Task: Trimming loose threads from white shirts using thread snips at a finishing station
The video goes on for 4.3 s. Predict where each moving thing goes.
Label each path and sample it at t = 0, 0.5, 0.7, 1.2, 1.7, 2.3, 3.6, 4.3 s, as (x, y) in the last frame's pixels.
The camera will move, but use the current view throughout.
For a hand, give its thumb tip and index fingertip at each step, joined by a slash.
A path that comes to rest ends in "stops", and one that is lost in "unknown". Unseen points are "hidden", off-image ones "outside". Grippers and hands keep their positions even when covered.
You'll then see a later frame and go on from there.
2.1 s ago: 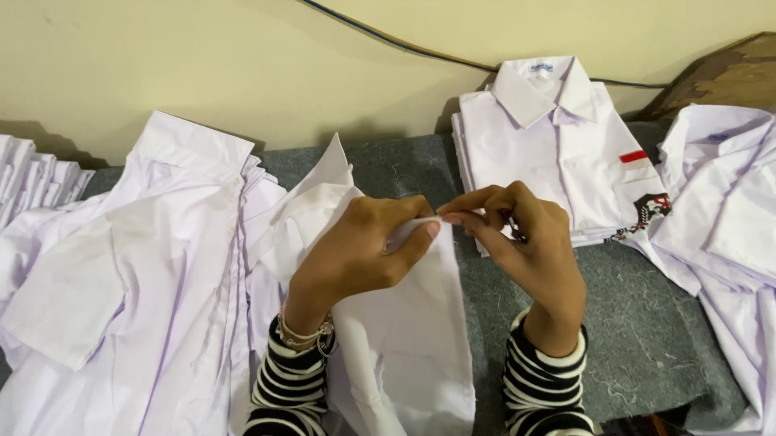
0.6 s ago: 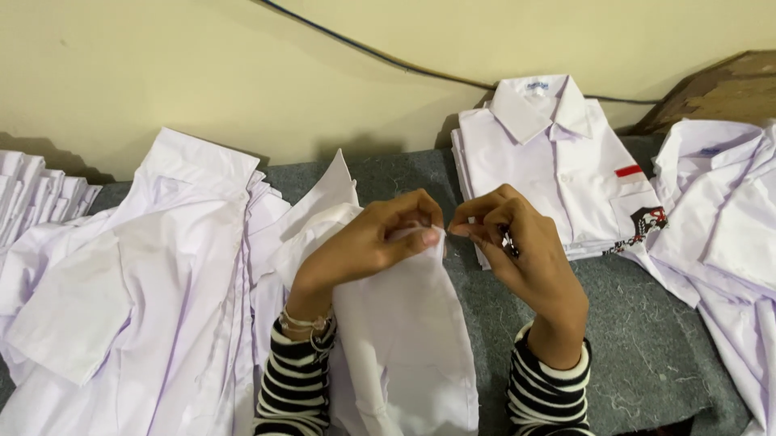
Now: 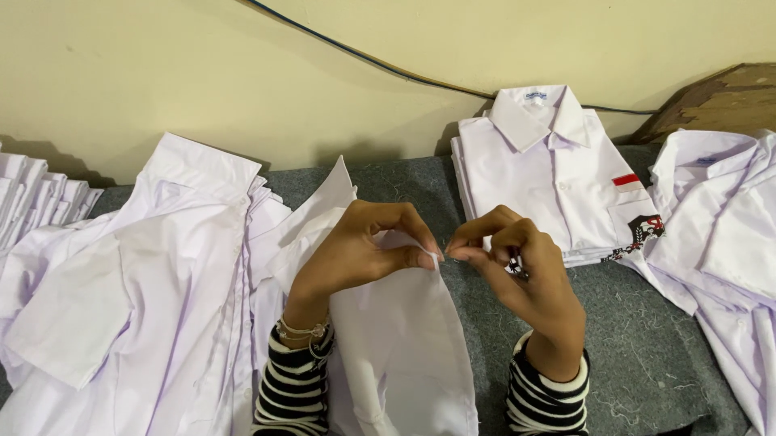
white shirt: (378, 321) (384, 327) (384, 322) (384, 330) (390, 345) (393, 348) (386, 327) (389, 325)
purple and black thread snips: (514, 263) (497, 261) (487, 261) (477, 255) (459, 281) (460, 293) (460, 247) (453, 212)
left hand: (441, 262)/(431, 254) (443, 278)/(428, 280) (437, 269)/(422, 260) (443, 271)/(425, 259) (442, 284)/(428, 288) (443, 290)/(435, 296) (434, 251)/(427, 208) (420, 222)/(423, 200)
right hand: (467, 250)/(506, 259) (505, 275)/(470, 247) (479, 269)/(464, 235) (481, 314)/(445, 228) (468, 313)/(442, 262) (461, 320)/(453, 277) (426, 270)/(429, 254) (437, 225)/(450, 227)

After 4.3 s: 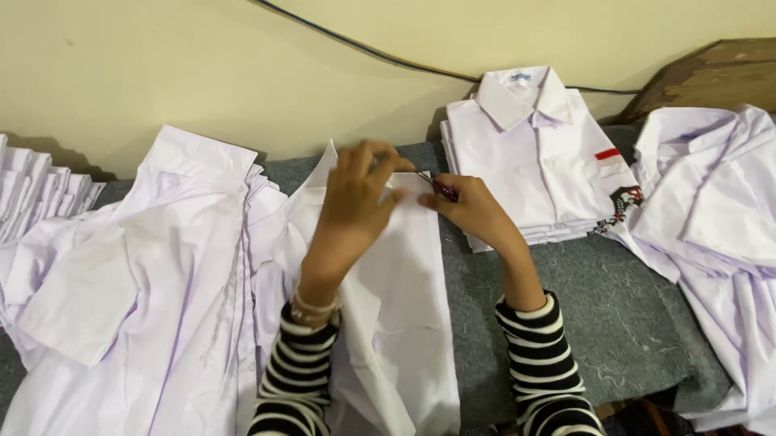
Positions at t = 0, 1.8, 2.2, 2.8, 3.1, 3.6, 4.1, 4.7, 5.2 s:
white shirt: (382, 297) (353, 314) (352, 255) (356, 266) (360, 265) (358, 292) (358, 281) (354, 272) (351, 279)
purple and black thread snips: (440, 188) (509, 371) (491, 327) (521, 324) (520, 338) (501, 371) (518, 385) (487, 335) (426, 370)
left hand: (407, 194)/(409, 173) (313, 158)/(302, 141) unknown
right hand: (425, 200)/(437, 202) (477, 382)/(484, 393) (468, 309)/(477, 329) (493, 311)/(506, 331) (492, 327)/(505, 346) (471, 369)/(491, 385) (490, 377)/(491, 380) (467, 346)/(472, 340) (419, 386)/(415, 363)

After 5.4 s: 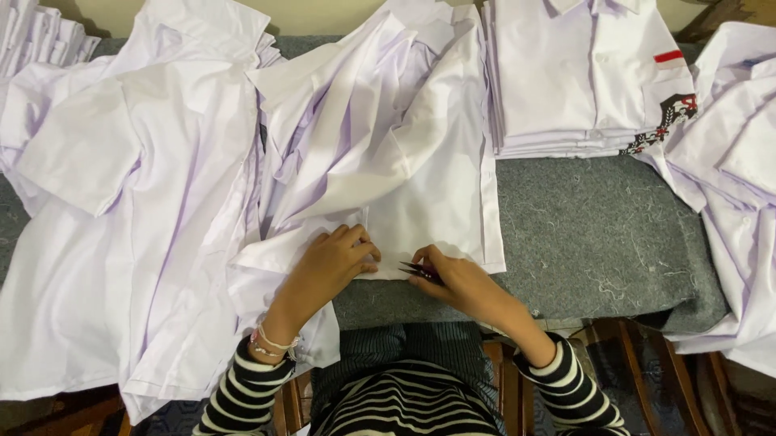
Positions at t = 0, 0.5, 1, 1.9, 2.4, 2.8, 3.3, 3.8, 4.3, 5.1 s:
purple and black thread snips: (420, 271) (409, 269) (399, 271) (394, 271) (393, 270) (395, 273) (486, 235) (488, 255) (489, 265) (485, 263)
left hand: (371, 267)/(371, 259) (368, 256)/(368, 259) (367, 261)/(368, 265) (366, 257)/(372, 261) (365, 256)/(372, 259) (365, 256)/(371, 258) (405, 309)/(410, 305) (429, 274)/(427, 269) (443, 268)/(446, 259) (466, 263)/(459, 253)
right hand: (414, 282)/(414, 260) (411, 278)/(404, 258) (407, 278)/(398, 265) (402, 277)/(395, 262) (402, 276)/(395, 264) (403, 275)/(398, 267) (488, 247)/(487, 233) (490, 264)/(487, 247) (491, 275)/(486, 258) (491, 274)/(487, 259)

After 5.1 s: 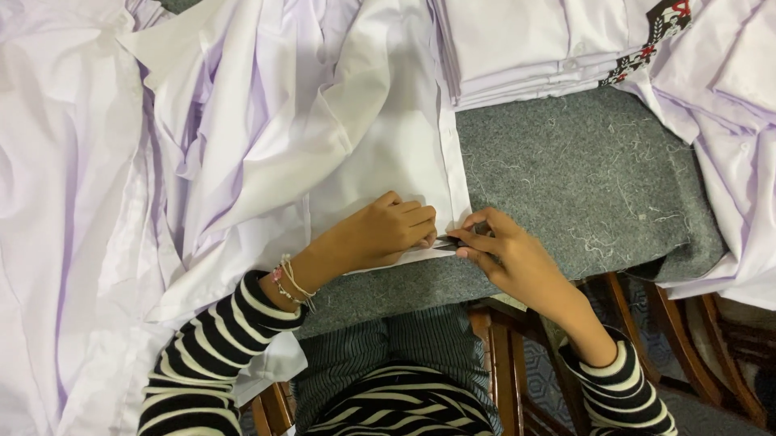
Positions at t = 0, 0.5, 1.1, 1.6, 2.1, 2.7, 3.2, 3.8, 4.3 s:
purple and black thread snips: (451, 243) (447, 246) (447, 245) (448, 245) (444, 247) (442, 246) (442, 245) (510, 227) (474, 240)
left hand: (431, 245)/(423, 233) (428, 235)/(429, 223) (429, 244)/(428, 234) (435, 238)/(427, 234) (441, 234)/(427, 230) (433, 227)/(427, 227) (432, 225)/(427, 228) (433, 240)/(433, 240) (419, 244)/(421, 236)
right hand: (459, 256)/(453, 238) (452, 257)/(447, 239) (452, 256)/(448, 239) (452, 255)/(449, 237) (449, 257)/(445, 242) (449, 253)/(446, 242) (451, 252)/(445, 243) (482, 227)/(474, 215) (463, 252)/(458, 231)

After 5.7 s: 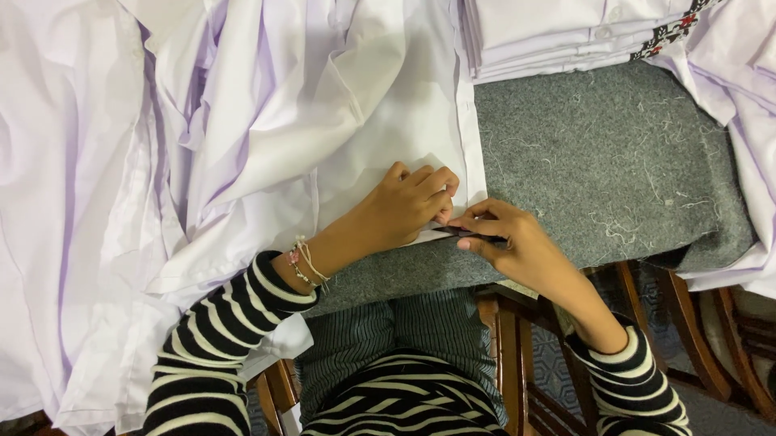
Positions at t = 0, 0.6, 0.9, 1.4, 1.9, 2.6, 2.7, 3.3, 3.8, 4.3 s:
white shirt: (309, 124) (310, 124) (311, 125) (311, 126) (312, 129) (312, 129) (310, 129) (314, 122) (350, 153) (358, 160)
purple and black thread snips: (463, 231) (479, 226) (478, 229) (466, 227) (463, 225) (484, 221) (497, 199) (509, 207) (607, 181) (660, 155)
left hand: (432, 202)/(434, 201) (441, 225)/(441, 205) (450, 221)/(447, 206) (438, 211)/(441, 200) (428, 208)/(438, 202) (430, 205)/(436, 201) (437, 202)/(433, 202) (376, 230)/(398, 222) (328, 299)/(332, 267) (299, 282)/(333, 252)
right hand: (458, 245)/(453, 225) (472, 237)/(470, 218) (473, 238)/(471, 218) (464, 234)/(460, 221) (461, 233)/(458, 219) (475, 227)/(470, 212) (495, 210)/(488, 193) (493, 222)/(494, 212) (580, 186)/(609, 204) (631, 159)/(644, 168)

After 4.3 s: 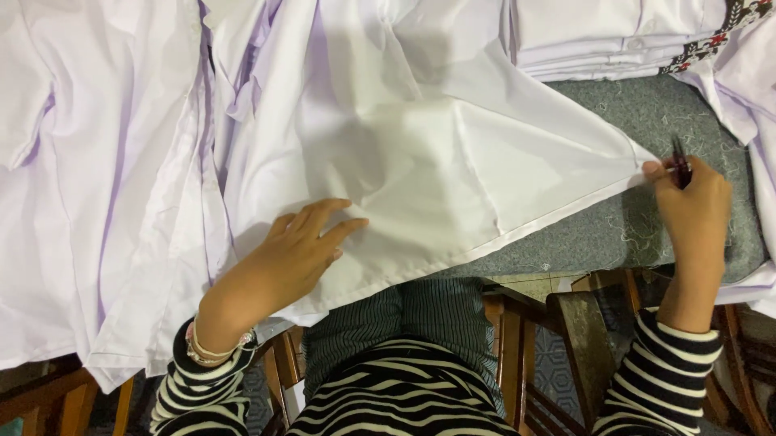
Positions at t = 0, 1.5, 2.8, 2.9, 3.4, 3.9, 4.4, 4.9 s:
purple and black thread snips: (680, 163) (634, 161) (654, 155) (660, 157) (492, 209) (428, 242) (568, 166) (676, 137)
left hand: (326, 250)/(360, 224) (341, 208)/(342, 200) (334, 191)/(347, 168) (334, 191)/(346, 168) (341, 194)/(347, 166) (344, 193)/(351, 167) (366, 250)/(365, 231) (321, 293)/(301, 308)
right hand: (651, 166)/(663, 176) (619, 157)/(610, 135) (627, 161)/(622, 144) (627, 164)/(621, 142) (476, 212)/(471, 205) (431, 233)/(416, 218) (549, 166)/(542, 155) (659, 122)/(645, 137)

